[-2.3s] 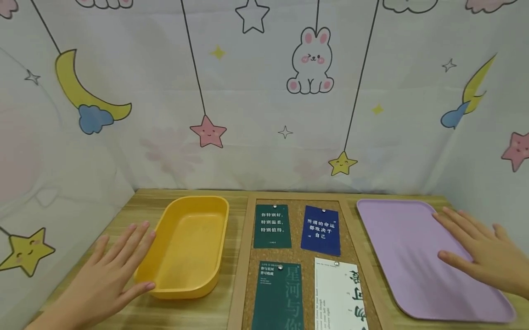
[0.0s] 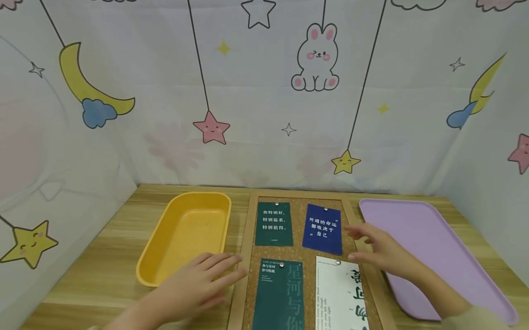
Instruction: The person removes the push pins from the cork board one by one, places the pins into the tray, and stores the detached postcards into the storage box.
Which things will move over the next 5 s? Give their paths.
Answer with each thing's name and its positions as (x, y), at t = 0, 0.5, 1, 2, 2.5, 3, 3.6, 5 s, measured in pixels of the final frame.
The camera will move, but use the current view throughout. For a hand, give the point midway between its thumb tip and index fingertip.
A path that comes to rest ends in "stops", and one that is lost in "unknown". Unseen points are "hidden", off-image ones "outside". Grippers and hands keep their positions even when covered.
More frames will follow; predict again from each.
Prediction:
left hand: (237, 282) (255, 301) (268, 312) (273, 316) stops
right hand: (339, 240) (315, 246) (296, 254) (277, 263) (277, 266) (274, 266) (272, 266) (279, 262)

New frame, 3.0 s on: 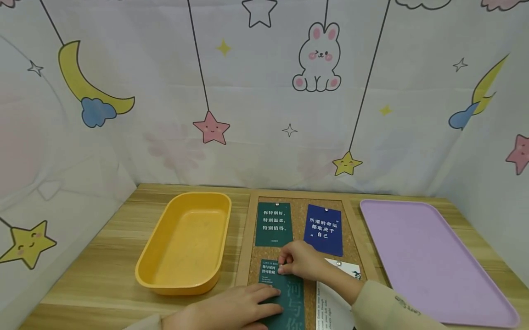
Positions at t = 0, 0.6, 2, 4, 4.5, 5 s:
silver push pin: (281, 265) hidden (285, 262) (323, 244) (337, 240) (350, 235)
right hand: (275, 267) (272, 268) (279, 263) (317, 247) (330, 244) (343, 239)

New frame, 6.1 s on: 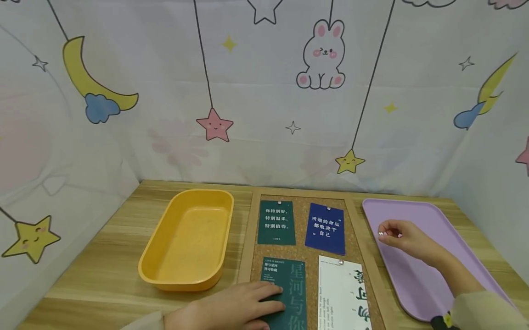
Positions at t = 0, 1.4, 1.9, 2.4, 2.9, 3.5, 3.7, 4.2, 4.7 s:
silver push pin: (381, 234) (398, 240) (399, 244) stops
right hand: (373, 236) (389, 242) (390, 246) (392, 245) (393, 241) (386, 233) (382, 232) (367, 232) (349, 235)

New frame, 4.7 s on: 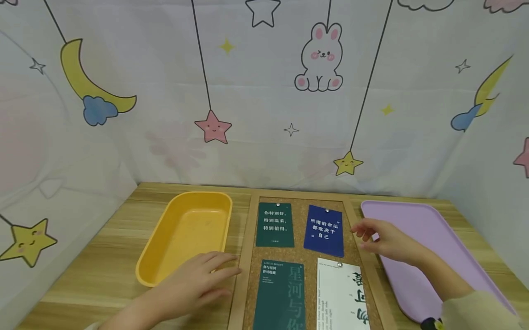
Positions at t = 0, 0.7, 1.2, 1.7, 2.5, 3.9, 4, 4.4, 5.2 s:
large dark green postcard: (280, 298) (280, 298) (280, 298) (280, 298) (281, 296) (280, 289) (280, 288) (279, 286) (278, 278)
left hand: (234, 279) (197, 247) (167, 235) (151, 232) (152, 237) stops
right hand: (348, 237) (319, 242) (302, 256) (289, 261) (287, 272) (287, 261) (287, 262) (288, 262) (285, 252)

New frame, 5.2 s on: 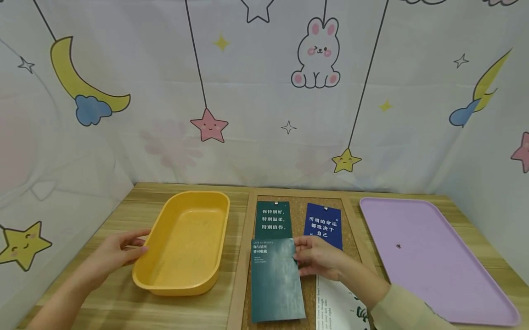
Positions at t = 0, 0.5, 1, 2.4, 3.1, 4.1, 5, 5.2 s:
large dark green postcard: (276, 278) (274, 268) (271, 259) (250, 248) (238, 246) (222, 242) (206, 242) (205, 242)
right hand: (284, 252) (285, 243) (282, 235) (266, 221) (257, 218) (240, 216) (217, 217) (213, 216)

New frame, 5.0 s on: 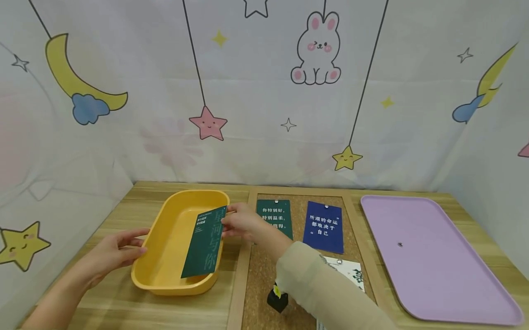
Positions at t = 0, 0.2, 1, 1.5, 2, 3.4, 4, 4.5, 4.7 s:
large dark green postcard: (205, 241) (204, 241) (189, 250) (185, 251) stops
left hand: (146, 239) (147, 239) (146, 239) (146, 240) (147, 240) (163, 228) (208, 249) (233, 264) (245, 272)
right hand: (216, 216) (213, 215) (202, 220) (198, 224) (200, 225) (279, 221) (307, 224) (325, 233) (334, 236)

